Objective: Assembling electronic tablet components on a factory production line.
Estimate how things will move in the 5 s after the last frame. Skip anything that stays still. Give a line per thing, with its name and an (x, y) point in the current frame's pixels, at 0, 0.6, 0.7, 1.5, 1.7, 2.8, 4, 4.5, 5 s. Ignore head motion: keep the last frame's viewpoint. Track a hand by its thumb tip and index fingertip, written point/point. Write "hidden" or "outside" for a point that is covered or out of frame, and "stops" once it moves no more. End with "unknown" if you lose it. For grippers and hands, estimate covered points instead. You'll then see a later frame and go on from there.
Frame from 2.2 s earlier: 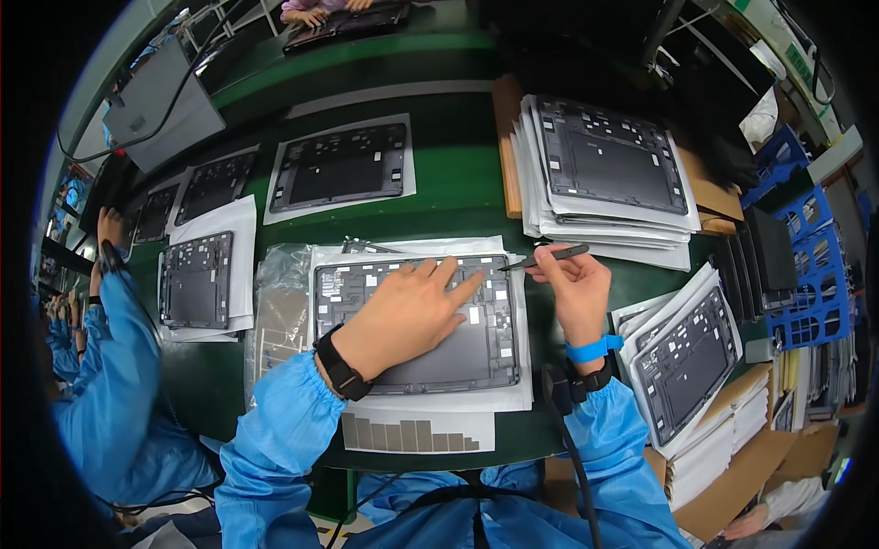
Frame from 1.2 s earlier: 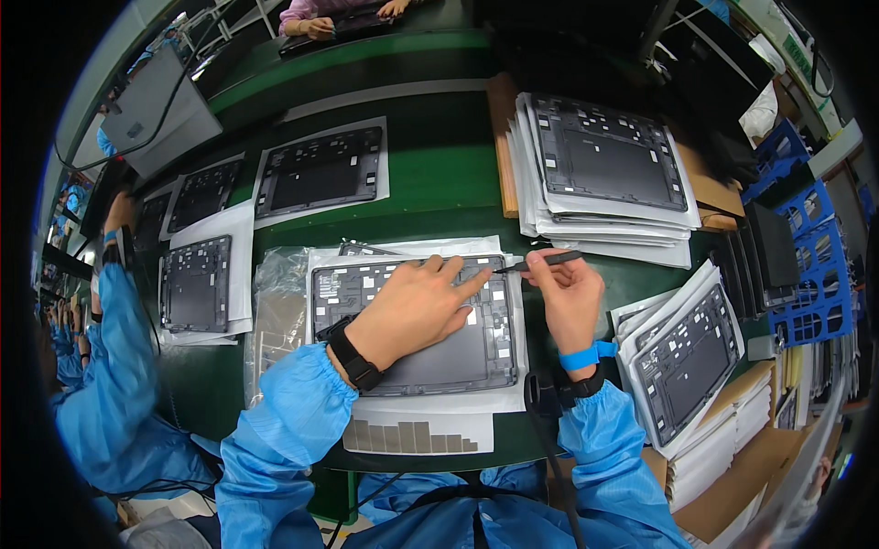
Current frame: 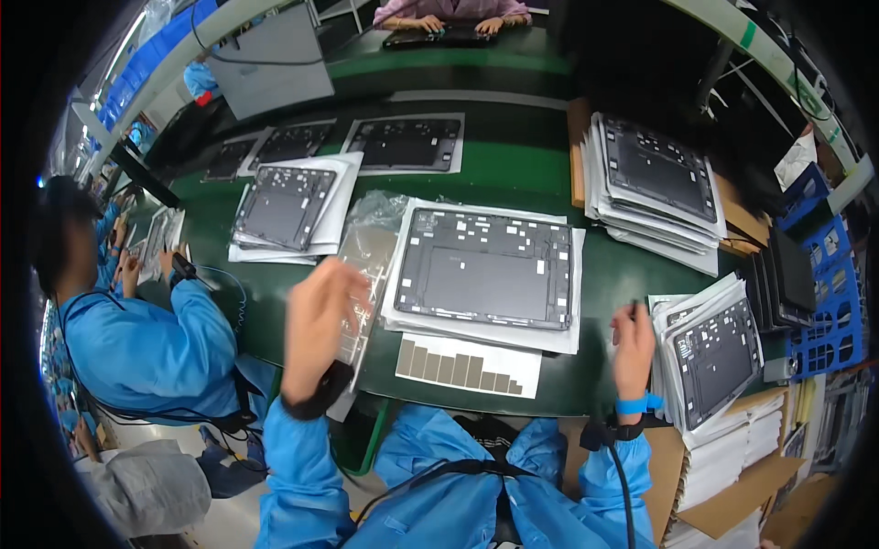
black tweezers: (635, 313) (593, 303) (591, 301) (607, 333) (620, 353) (552, 386) (608, 249) stops
gray tablet shell on white foam sheet: (485, 268) (483, 263) (487, 260) (471, 143) (479, 150) (477, 128) stops
left hand: (358, 299)/(367, 305) (399, 248)/(406, 250) (399, 238)/(411, 235) (422, 123)/(433, 131) (427, 133)/(430, 136) (497, 433)/(518, 396) (534, 277)/(554, 254) (537, 276)/(556, 254) (548, 279)/(566, 251)
right hand: (619, 309)/(615, 311) (573, 300)/(581, 294) (573, 297)/(581, 291) (640, 324)/(614, 333) (617, 345)/(609, 350) (548, 386)/(550, 381) (604, 242)/(604, 243) stops

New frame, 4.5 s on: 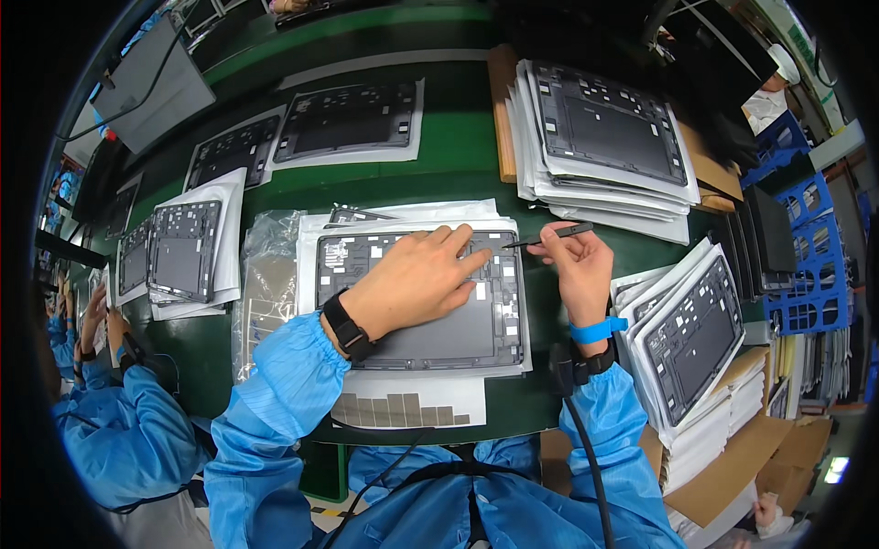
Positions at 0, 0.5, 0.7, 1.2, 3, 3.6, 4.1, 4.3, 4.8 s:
black tweezers: (552, 236) (548, 236) (594, 246) (539, 289) (519, 294) (548, 319) (602, 359) (587, 373) (523, 453)
gray tablet shell on white foam sheet: (419, 298) (419, 298) (419, 298) (419, 298) (389, 297) (355, 171) (425, 120) (377, 130) (377, 130)
left hand: (467, 284)/(487, 252) (482, 281)/(500, 244) (481, 283)/(497, 245) (443, 318)/(449, 284) (294, 276)/(293, 278) (267, 149)/(283, 149) (341, 120)/(339, 118) (334, 110)/(328, 101) (466, 478)/(466, 440)
right hand: (545, 230)/(546, 229) (542, 234)/(547, 234) (591, 239)/(594, 242) (523, 289)/(537, 277) (499, 291)/(515, 285) (526, 305)/(530, 298) (591, 353)/(585, 336) (578, 372)/(585, 338) (508, 461)/(504, 444)

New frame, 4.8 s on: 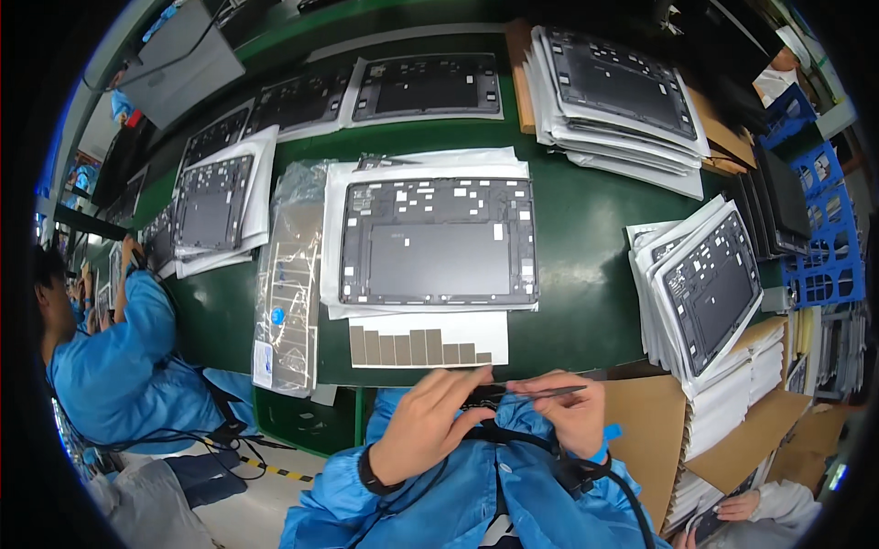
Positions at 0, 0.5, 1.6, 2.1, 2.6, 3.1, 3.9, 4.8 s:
black tweezers: (547, 393) (549, 350) (569, 342) (577, 190) (570, 190) (569, 191) (576, 236) (546, 237)
gray tablet shell on white foam sheet: (437, 242) (437, 242) (437, 242) (437, 242) (437, 242) (437, 242) (437, 242) (417, 227)
left hand: (488, 416)/(490, 372) (484, 397)/(492, 357) (481, 396)/(501, 362) (486, 254)/(499, 224) (491, 223)/(504, 197) (497, 222)/(509, 197) (393, 222)/(390, 200) (338, 213)/(342, 212)
right hand: (532, 401)/(528, 382) (544, 352)/(544, 342) (565, 336)/(568, 327) (572, 182)/(572, 180) (563, 183)/(563, 182) (560, 185)/(561, 185) (560, 234)/(566, 237) (527, 236)/(536, 239)

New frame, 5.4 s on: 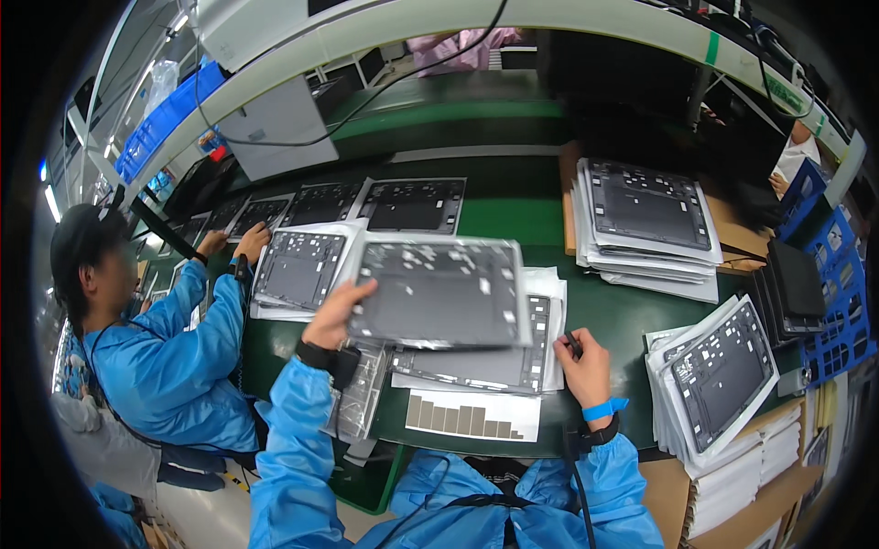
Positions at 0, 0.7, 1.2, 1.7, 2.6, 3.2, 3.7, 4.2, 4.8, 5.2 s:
black tweezers: (573, 344) (620, 368) (587, 427) (566, 436) (565, 438) (565, 442) (558, 433) (558, 437) (582, 306) (578, 306)
gray tablet shell on white foam sheet: (437, 292) (501, 207) (444, 220) stops
left hand: (376, 282)/(385, 278) (448, 201)/(435, 195) (464, 441)/(479, 405) (498, 474)/(518, 439) stops
right hand: (558, 343)/(568, 345) (611, 361)/(600, 363) (577, 431)/(578, 421) (559, 436)/(561, 429) (560, 438)/(561, 430) (557, 440)/(559, 434) (554, 433)/(555, 426) (554, 436)/(556, 429) (579, 300)/(580, 300) (572, 301)/(573, 301)

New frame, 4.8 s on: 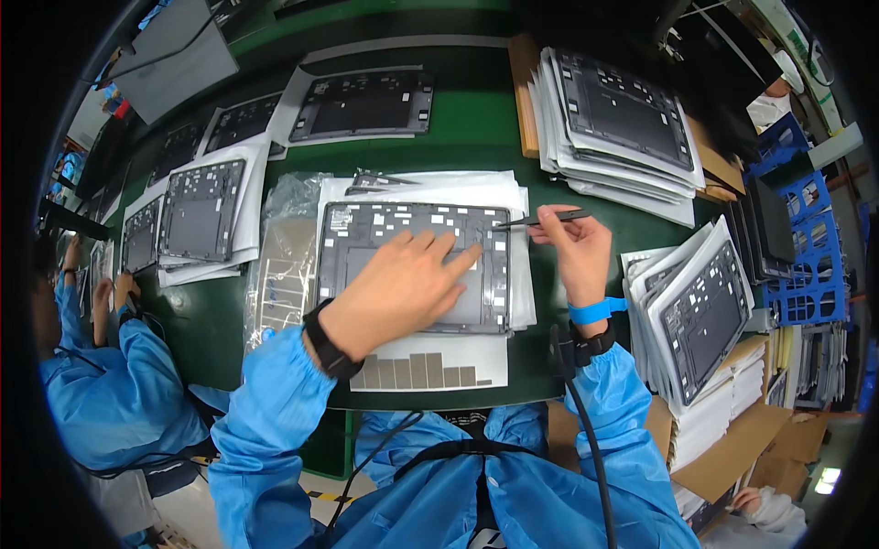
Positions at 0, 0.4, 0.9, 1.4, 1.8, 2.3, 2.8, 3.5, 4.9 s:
black tweezers: (547, 218) (540, 218) (539, 220) (560, 220) (576, 238) (529, 272) (534, 266) (613, 299) (520, 355)
gray tablet shell on white foam sheet: (413, 268) (413, 268) (413, 268) (413, 268) (413, 268) (411, 267) (407, 275) (404, 101) (377, 89)
left hand: (456, 293)/(476, 252) (459, 258)/(480, 221) (465, 257)/(486, 220) (469, 257)/(490, 222) (467, 255)/(490, 223) (319, 282)/(307, 268) (315, 281)/(319, 275) (339, 95)/(338, 94) (465, 415)/(479, 377)
right hand: (545, 212)/(543, 211) (533, 212)/(533, 212) (532, 213)/(532, 213) (554, 213)/(554, 215) (574, 229)/(572, 232) (511, 272)/(525, 275) (517, 268)/(525, 265) (603, 286)/(577, 295) (507, 357)/(510, 351)

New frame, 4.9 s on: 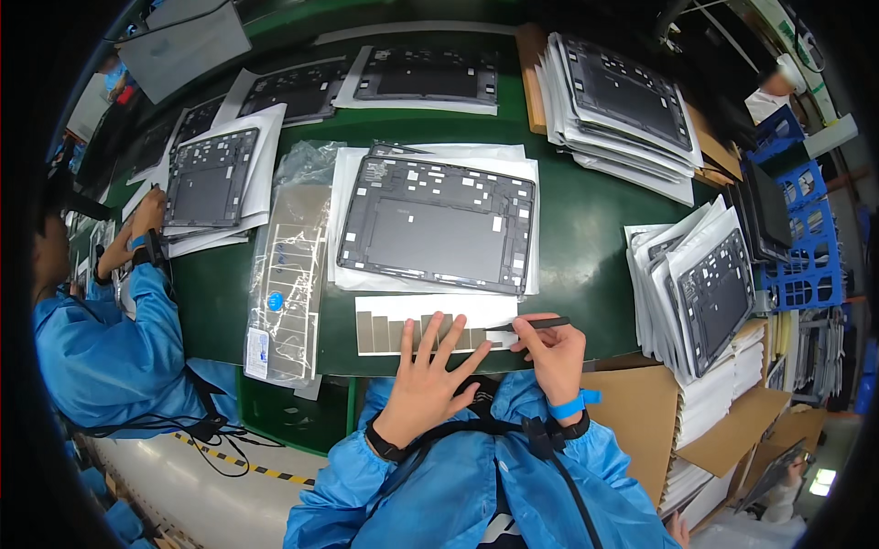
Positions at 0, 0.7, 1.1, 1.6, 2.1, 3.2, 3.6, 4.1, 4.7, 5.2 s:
black tweezers: (530, 324) (528, 341) (593, 268) (567, 199) (564, 199) (558, 220) (537, 222) (531, 215) (530, 217) (526, 222)
gray tablet shell on white foam sheet: (437, 224) (437, 224) (437, 224) (437, 224) (437, 224) (437, 224) (440, 220) (429, 221) (428, 228) (377, 132)
left hand: (473, 386)/(489, 345) (473, 386)/(486, 342) (469, 380)/(487, 334) (489, 226)/(509, 194) (491, 226)/(510, 193) (413, 215)/(416, 188) (355, 209)/(336, 198) (341, 193)/(330, 201) (347, 202)/(358, 202) (308, 122)/(316, 128)
right hand: (517, 325)/(520, 320) (516, 337)/(520, 332) (586, 257)/(585, 257) (558, 188)/(558, 191) (554, 187)/(554, 192) (555, 210)/(557, 220) (518, 226)/(535, 231) (511, 219)/(530, 222) stops

